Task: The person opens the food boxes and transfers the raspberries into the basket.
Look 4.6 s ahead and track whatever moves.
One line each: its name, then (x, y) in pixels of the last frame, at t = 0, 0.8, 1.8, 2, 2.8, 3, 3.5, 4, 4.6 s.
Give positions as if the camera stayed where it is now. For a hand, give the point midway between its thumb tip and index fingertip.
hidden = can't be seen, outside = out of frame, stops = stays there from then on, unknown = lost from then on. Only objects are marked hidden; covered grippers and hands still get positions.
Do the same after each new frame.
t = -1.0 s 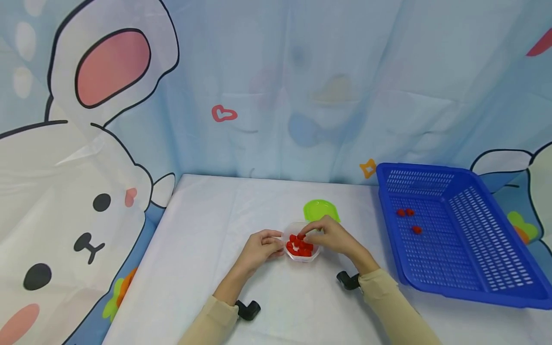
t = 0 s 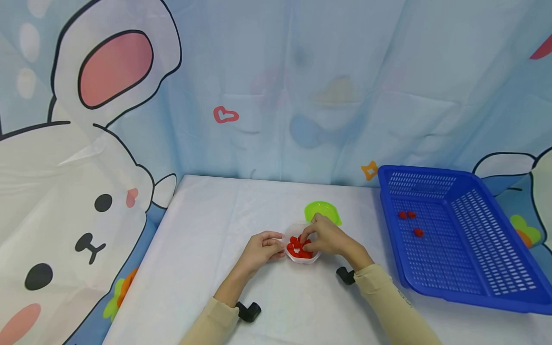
red raspberry: (304, 245) (303, 239) (321, 220) (336, 214) (396, 194) (406, 193) (412, 202) (409, 216) (409, 229)
right hand: (318, 244) (316, 238) (339, 217) (353, 210) (414, 192) (421, 190) (428, 199) (425, 211) (425, 203)

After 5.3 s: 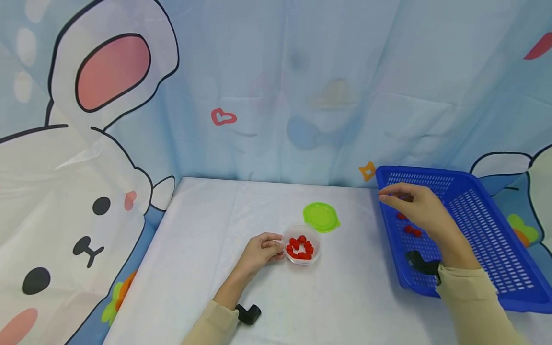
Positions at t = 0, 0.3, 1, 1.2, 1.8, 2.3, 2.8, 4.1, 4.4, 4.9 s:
red raspberry: (306, 256) (306, 256) (306, 256) (306, 256) (306, 256) (305, 254) (306, 252) (314, 225) (324, 218) (356, 203)
right hand: (391, 195) (367, 203) (326, 231) (323, 237) (320, 251) (321, 252) (320, 250) (332, 224) (341, 216) (374, 204)

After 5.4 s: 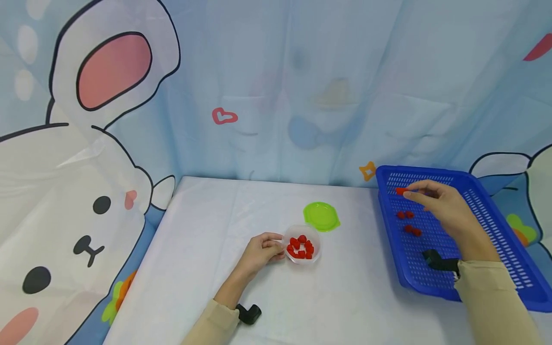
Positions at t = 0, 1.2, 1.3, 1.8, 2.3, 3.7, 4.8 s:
red raspberry: (401, 191) (419, 213) (418, 215) (399, 220) stops
right hand: (415, 192) (433, 214) (433, 216) (436, 205) (415, 190) (320, 234) (312, 243)

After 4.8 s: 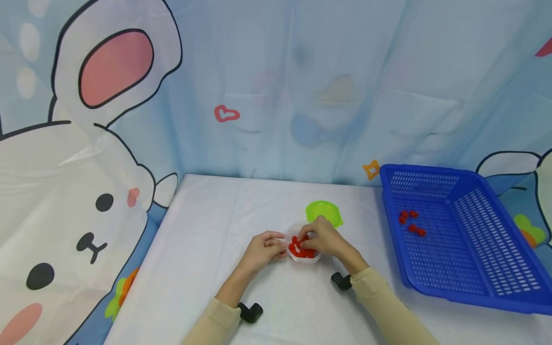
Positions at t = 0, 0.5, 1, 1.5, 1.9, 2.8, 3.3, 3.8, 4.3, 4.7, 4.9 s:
red raspberry: (300, 244) (300, 242) (304, 238) (313, 234) (328, 227) (391, 204) (414, 197) (423, 205) (420, 213) (423, 218) (423, 218)
right hand: (315, 242) (314, 240) (319, 237) (327, 232) (344, 225) (405, 203) (426, 195) (435, 203) (433, 211) (435, 208) (432, 200)

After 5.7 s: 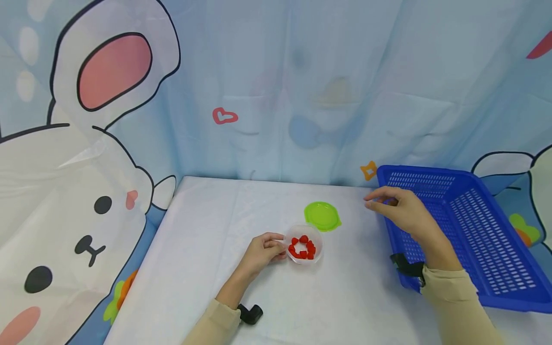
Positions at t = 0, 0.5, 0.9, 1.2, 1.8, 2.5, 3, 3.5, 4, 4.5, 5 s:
red raspberry: (303, 255) (303, 255) (303, 255) (303, 255) (304, 255) (304, 254) (301, 248) (306, 237) (312, 229) (334, 215) (374, 201)
right hand: (377, 201) (335, 219) (321, 235) (317, 244) (318, 250) (319, 250) (318, 245) (322, 234) (329, 228) (351, 215) (391, 201)

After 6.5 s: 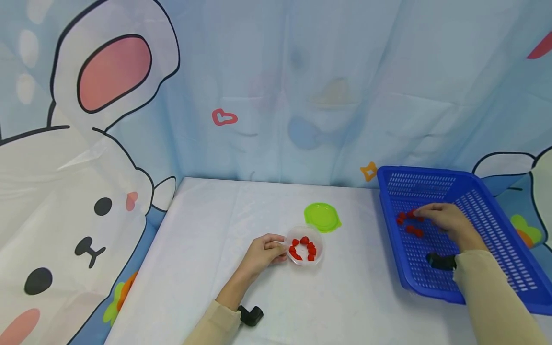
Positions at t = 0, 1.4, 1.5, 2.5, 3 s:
red raspberry: (414, 215) (421, 226) stops
right hand: (428, 210) (360, 206) (348, 211) (320, 238) (321, 239)

